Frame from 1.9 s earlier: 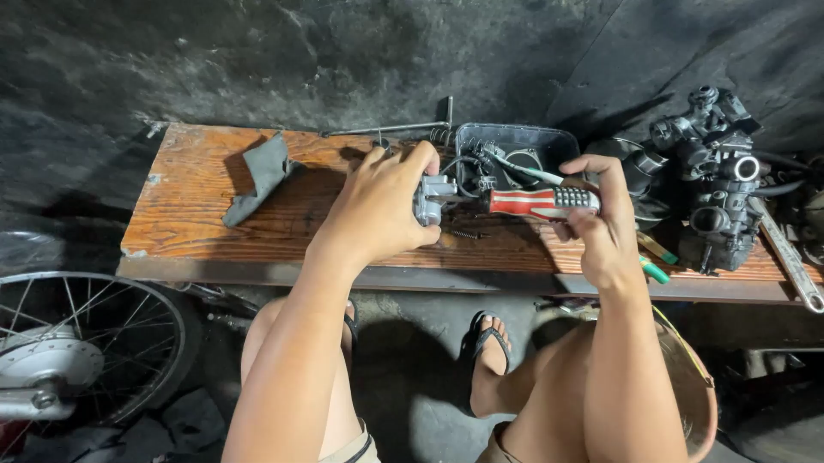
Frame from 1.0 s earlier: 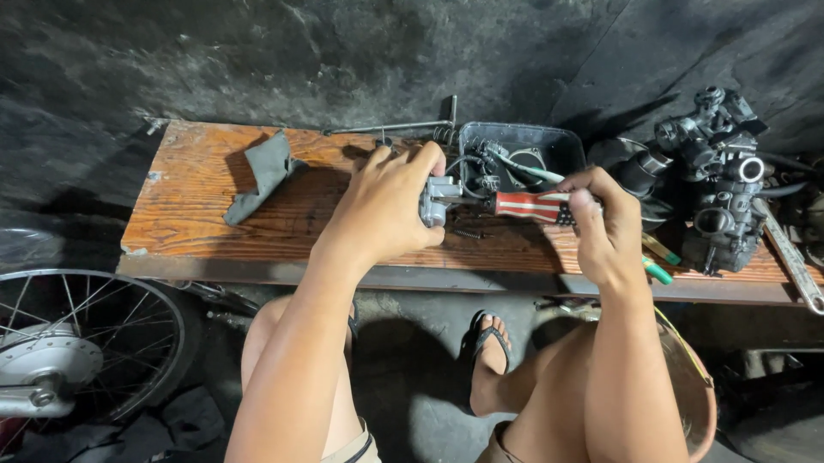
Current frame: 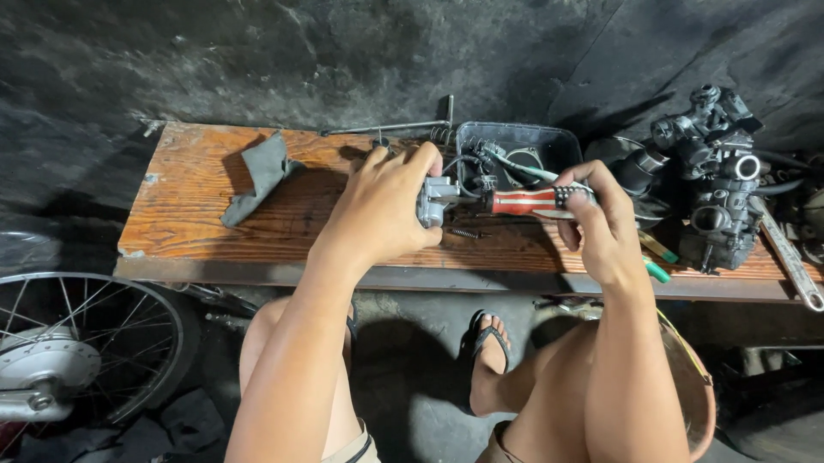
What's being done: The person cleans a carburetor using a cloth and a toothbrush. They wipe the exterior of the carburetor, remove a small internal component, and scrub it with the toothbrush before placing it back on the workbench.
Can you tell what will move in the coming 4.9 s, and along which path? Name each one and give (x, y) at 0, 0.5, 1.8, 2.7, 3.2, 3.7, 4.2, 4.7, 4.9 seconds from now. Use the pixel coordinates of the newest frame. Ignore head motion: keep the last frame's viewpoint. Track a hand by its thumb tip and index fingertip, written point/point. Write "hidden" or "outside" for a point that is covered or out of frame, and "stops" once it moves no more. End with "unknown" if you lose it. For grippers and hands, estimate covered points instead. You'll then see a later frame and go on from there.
silver metal carburetor: (430, 199) (429, 198) (429, 198) (404, 185) stops
left hand: (432, 237)/(430, 183) (432, 235)/(430, 180) (433, 238)/(431, 182) (423, 230)/(404, 165) (422, 231)/(404, 164) (423, 234)/(403, 165) (414, 232)/(401, 164) stops
right hand: (574, 196)/(557, 189) (582, 193)/(572, 167) (567, 194)/(558, 190) (564, 199)/(552, 188) (561, 193)/(549, 186) (558, 190)/(543, 187) stops

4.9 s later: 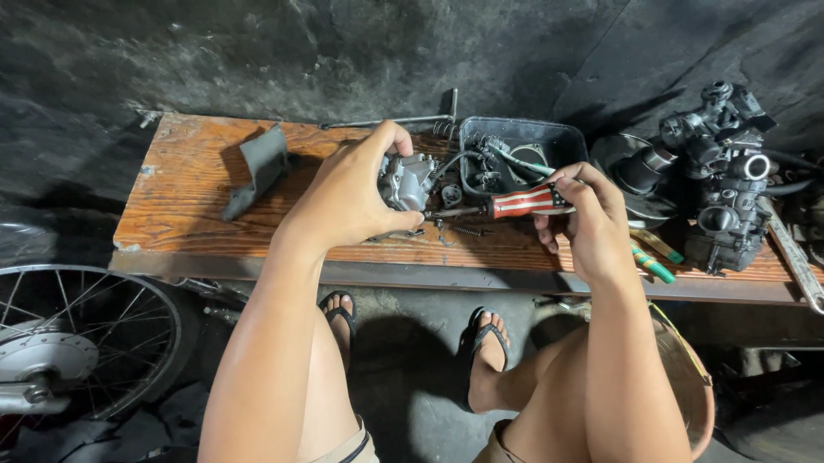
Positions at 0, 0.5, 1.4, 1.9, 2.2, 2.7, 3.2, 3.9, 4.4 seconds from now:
left hand: (418, 230)/(406, 162) (419, 229)/(405, 162) (434, 227)/(415, 162) (442, 212)/(418, 164) stops
right hand: (564, 185)/(548, 186) (563, 183)/(547, 186) (583, 184)/(564, 213) (590, 200)/(578, 167) (594, 214)/(554, 183) (612, 194)/(584, 170) (603, 195)/(578, 182) (608, 188)/(581, 169) (618, 194)/(581, 187)

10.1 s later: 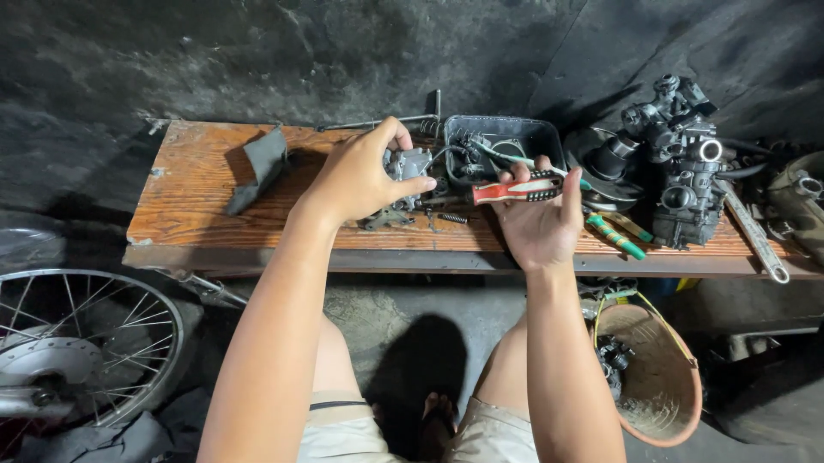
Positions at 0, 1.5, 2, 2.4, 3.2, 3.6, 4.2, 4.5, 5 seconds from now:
right hand: (581, 172)/(542, 161) (574, 172)/(540, 156) (570, 172)/(544, 162) (569, 174)/(545, 157) (568, 180)/(543, 158) (572, 182)/(542, 159) (569, 178)/(550, 169) (567, 183)/(550, 172) (521, 192)/(529, 170)

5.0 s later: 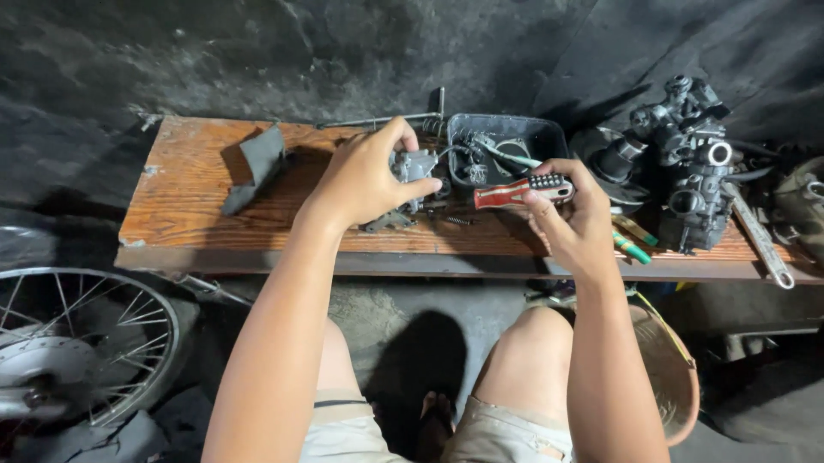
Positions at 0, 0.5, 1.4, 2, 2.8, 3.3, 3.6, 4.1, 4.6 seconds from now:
silver metal carburetor: (413, 172) (414, 173) (380, 197) (380, 197) (380, 197) (385, 177) (375, 186) (378, 186) (390, 192)
American flag handle screwdriver: (510, 194) (510, 194) (523, 226) (516, 223) (530, 224) stops
gray cloth: (259, 165) (259, 165) (259, 165) (269, 144) (502, 173) (429, 115) (388, 163) (429, 130) (448, 136)
left hand: (437, 192)/(410, 155) (434, 194)/(411, 156) (296, 138)/(281, 123) (235, 159)/(234, 149) (486, 251)/(497, 213) (414, 209)/(360, 130) (394, 213)/(344, 130) (413, 208)/(337, 133) (422, 220)/(360, 143)
right hand: (527, 195)/(535, 172) (529, 188)/(530, 177) (533, 242)/(549, 213) (528, 246)/(542, 213) (499, 194)/(479, 174) (423, 141)/(425, 108) (398, 179)/(381, 166) (430, 131)/(416, 124) (443, 150)/(437, 151)

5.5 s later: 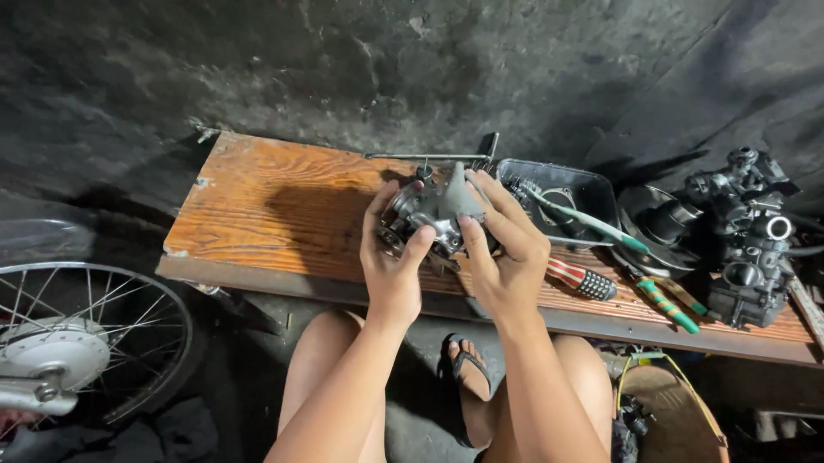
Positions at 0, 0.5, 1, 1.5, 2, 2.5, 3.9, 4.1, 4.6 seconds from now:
silver metal carburetor: (422, 219) (418, 218) (423, 226) (427, 232) (424, 226) (419, 224) (388, 219) (390, 224) (367, 205)
gray cloth: (457, 198) (485, 196) (484, 204) (483, 239) (483, 217) (477, 209) (437, 222) (468, 223) (417, 262)
left hand: (433, 226)/(396, 184) (395, 217)/(384, 183) (404, 231)/(390, 186) (411, 236)/(397, 188) (425, 233)/(395, 183) (421, 233)/(391, 184) (340, 209)/(376, 193) (336, 214)/(381, 197) (340, 202)/(354, 173)
right hand: (465, 213)/(463, 187) (498, 204)/(488, 194) (497, 209)/(490, 186) (495, 229)/(484, 249) (491, 222)/(466, 213) (493, 221)/(468, 204) (425, 225)/(432, 217) (490, 197)/(481, 200) (400, 245)/(397, 239)

